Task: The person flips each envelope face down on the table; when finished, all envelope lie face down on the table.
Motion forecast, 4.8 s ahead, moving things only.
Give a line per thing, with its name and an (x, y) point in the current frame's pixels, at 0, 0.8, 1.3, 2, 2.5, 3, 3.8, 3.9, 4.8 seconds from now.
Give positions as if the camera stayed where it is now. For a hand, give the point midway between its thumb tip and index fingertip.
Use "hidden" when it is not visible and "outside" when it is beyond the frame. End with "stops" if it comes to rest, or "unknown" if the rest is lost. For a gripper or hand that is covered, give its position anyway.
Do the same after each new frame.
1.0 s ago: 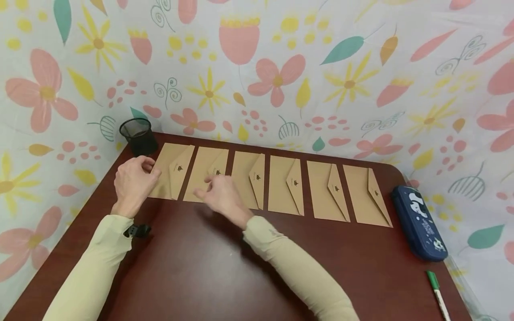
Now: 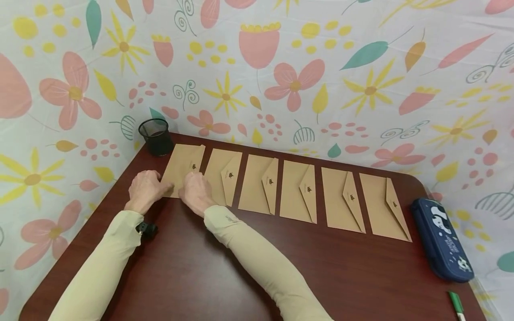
brown paper envelope: (182, 170) (182, 164) (183, 163) (183, 161) (184, 162) (184, 163) (182, 165) (181, 164) (173, 161)
left hand: (172, 187) (176, 178) (178, 173) (179, 173) (178, 175) (180, 179) (194, 171) (193, 171) (171, 166)
right hand: (196, 191) (203, 186) (207, 188) (201, 178) (199, 180) (198, 181) (188, 180) (185, 181) (178, 185)

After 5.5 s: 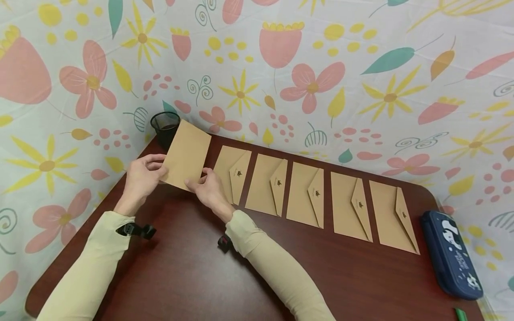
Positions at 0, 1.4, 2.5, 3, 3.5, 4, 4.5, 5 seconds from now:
brown paper envelope: (186, 156) (191, 166) stops
left hand: (176, 163) (181, 176) (204, 174) (215, 178) (219, 179) stops
right hand: (202, 174) (204, 185) (241, 192) (247, 191) (254, 194) (254, 194) (251, 178) (248, 179)

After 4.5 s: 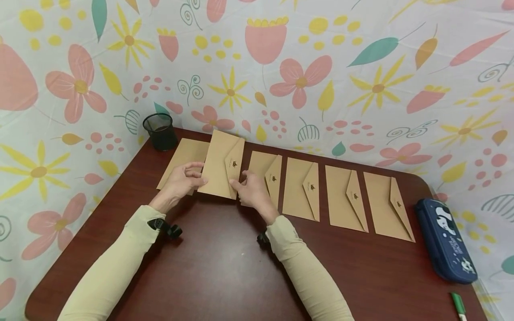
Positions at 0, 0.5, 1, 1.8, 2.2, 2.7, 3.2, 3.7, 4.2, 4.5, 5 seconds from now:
left hand: (215, 173) (214, 174) (218, 176) (232, 174) (219, 172) (213, 169) (215, 175) (215, 182) (214, 186) (212, 187) (224, 180)
right hand: (246, 175) (242, 177) (243, 174) (223, 175) (224, 173) (237, 173) (241, 177) (238, 191) (236, 190) (236, 190) (249, 182)

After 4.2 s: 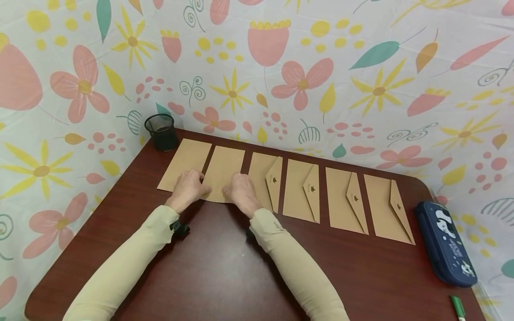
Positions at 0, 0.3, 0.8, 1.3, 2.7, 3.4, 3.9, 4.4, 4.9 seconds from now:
left hand: (214, 187) (212, 188) (225, 181) (236, 184) (250, 181) (256, 185) stops
right hand: (237, 191) (237, 191) (250, 183) (276, 195) (289, 189) (288, 190) (286, 186) stops

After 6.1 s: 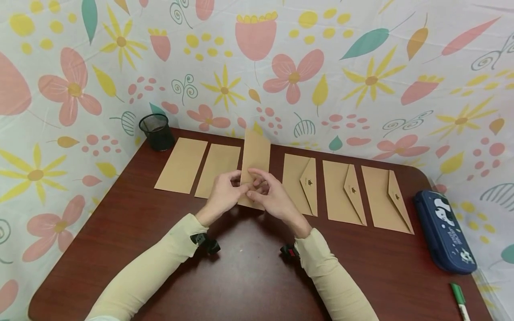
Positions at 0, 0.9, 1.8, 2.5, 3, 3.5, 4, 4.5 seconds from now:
brown paper envelope: (255, 166) (257, 169) (258, 177) stops
left hand: (257, 182) (253, 177) (251, 189) (249, 191) (260, 186) (265, 187) (271, 188) (279, 190)
right hand: (257, 182) (277, 181) (278, 193) (276, 194) (298, 186) (314, 204) (322, 206) (329, 203)

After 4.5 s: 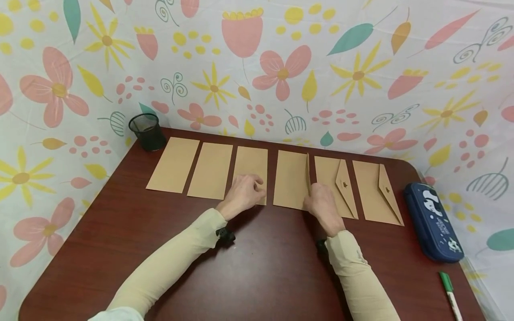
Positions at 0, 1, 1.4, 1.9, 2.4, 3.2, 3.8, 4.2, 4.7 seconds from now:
left hand: (271, 187) (289, 184) (289, 184) (289, 183) (287, 185) (300, 189) (304, 180) (302, 180) (296, 182)
right hand: (321, 199) (323, 197) (316, 187) (316, 186) (317, 183) (317, 181) (303, 183) (296, 186) (293, 187)

